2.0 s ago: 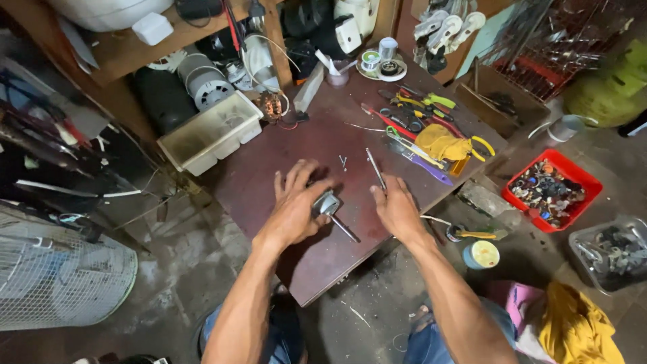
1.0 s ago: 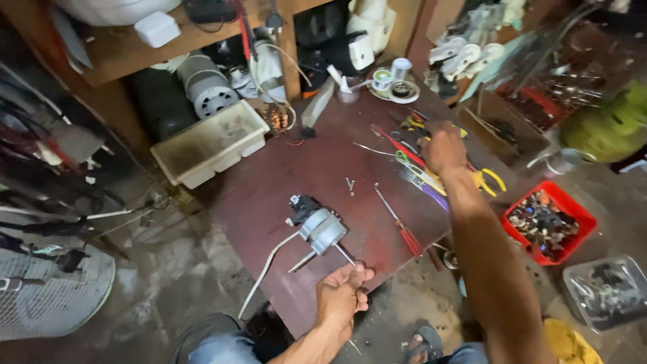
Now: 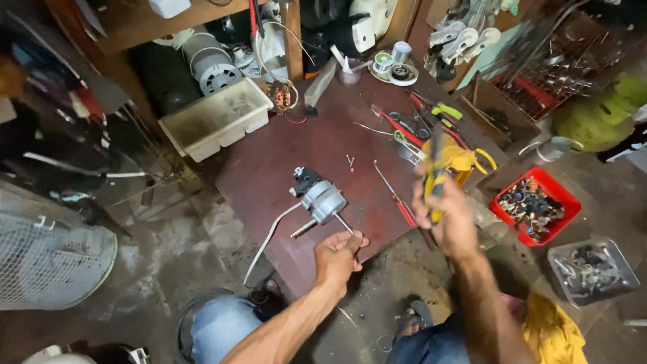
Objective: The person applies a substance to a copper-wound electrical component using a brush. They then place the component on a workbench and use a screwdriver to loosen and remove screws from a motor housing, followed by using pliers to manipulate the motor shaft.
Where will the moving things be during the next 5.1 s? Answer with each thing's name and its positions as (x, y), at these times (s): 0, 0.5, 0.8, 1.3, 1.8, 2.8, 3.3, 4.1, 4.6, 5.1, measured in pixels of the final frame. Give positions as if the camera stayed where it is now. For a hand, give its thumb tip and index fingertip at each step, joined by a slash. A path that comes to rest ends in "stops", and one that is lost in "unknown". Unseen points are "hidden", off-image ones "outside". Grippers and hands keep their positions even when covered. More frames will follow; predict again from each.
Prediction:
yellow and black handled pliers: (434, 177) (387, 206) (383, 207) (367, 207) (375, 210) stops
left hand: (358, 232)/(360, 239) (362, 237)/(357, 241) (358, 239)/(360, 242) (320, 227)/(308, 197) (329, 223)/(315, 185) (329, 223)/(313, 188) stops
right hand: (425, 200)/(417, 172) (383, 220)/(386, 201) (390, 223)/(389, 200) (364, 221)/(376, 200) (353, 242)/(356, 242) (358, 243)/(360, 243) (357, 238)/(361, 244) (354, 239)/(364, 241) stops

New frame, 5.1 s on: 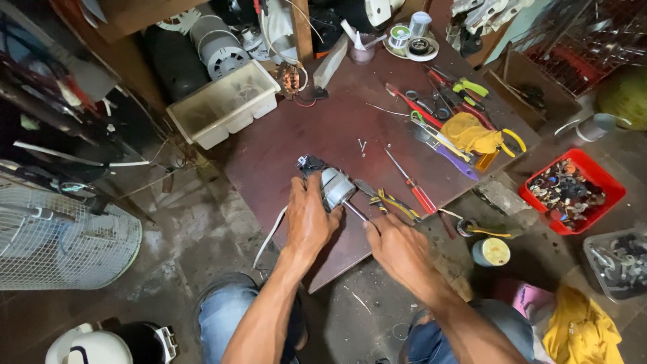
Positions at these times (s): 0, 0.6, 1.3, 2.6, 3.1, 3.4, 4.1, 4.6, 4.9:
yellow and black handled pliers: (386, 200) (386, 200) (381, 198) (384, 205) (376, 212) (378, 210) (383, 208) (381, 227) (380, 227)
left hand: (338, 213)/(321, 179) (340, 215)/(319, 179) (374, 224)/(380, 227) (363, 228)/(363, 235) (364, 230)/(364, 235) (365, 230)/(364, 236) (363, 232)/(368, 235) (363, 230)/(371, 232) (363, 229)/(372, 231)
right hand: (366, 225)/(376, 230) (366, 225)/(377, 217) (387, 221)/(384, 196) (387, 214)/(380, 202) (394, 215)/(383, 206) (394, 210)/(386, 203) (394, 222)/(380, 195) (399, 236)/(386, 204) (394, 236)/(380, 210)

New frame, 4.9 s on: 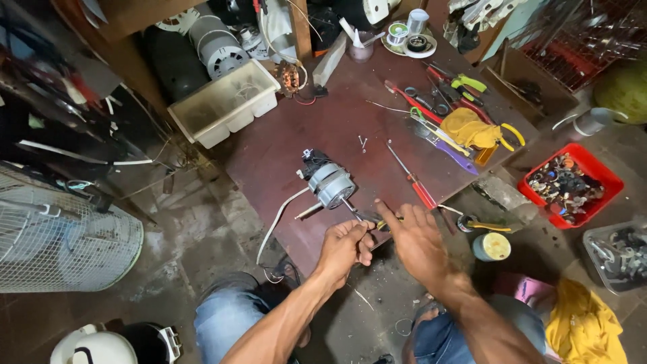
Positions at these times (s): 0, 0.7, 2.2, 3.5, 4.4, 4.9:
silver fan motor with shaft and white cord: (330, 184) (331, 188) (334, 182) (346, 198) stops
red-handled screwdriver: (411, 177) (411, 177) (411, 177) (410, 179) (381, 214) (375, 204)
yellow and black handled pliers: (381, 222) (399, 208) (433, 164) stops
left hand: (364, 224)/(373, 227) (369, 231)/(371, 244) (339, 200)/(320, 169) (363, 216)/(347, 178) (357, 206)/(346, 179) (357, 207)/(348, 180)
right hand: (395, 232)/(380, 206) (417, 222)/(393, 190) (358, 173)/(348, 187) (408, 192)/(410, 175) (390, 231)/(381, 210) (382, 225)/(379, 210)

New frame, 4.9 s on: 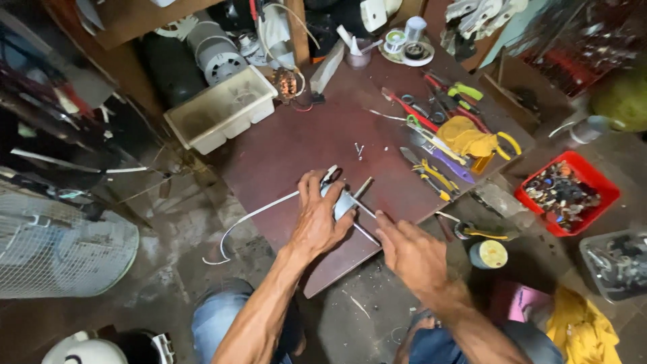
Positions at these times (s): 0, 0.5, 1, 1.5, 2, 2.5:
left hand: (354, 216)/(345, 188) (354, 221)/(341, 188) (332, 206)/(341, 187) (333, 208)/(341, 188) (332, 201)/(342, 188) (335, 198)/(342, 187)
right hand: (378, 234)/(376, 219) (376, 215)/(388, 223) (377, 212)/(387, 219) (368, 213)/(380, 217) (369, 212)/(378, 207) (370, 211)/(376, 202)

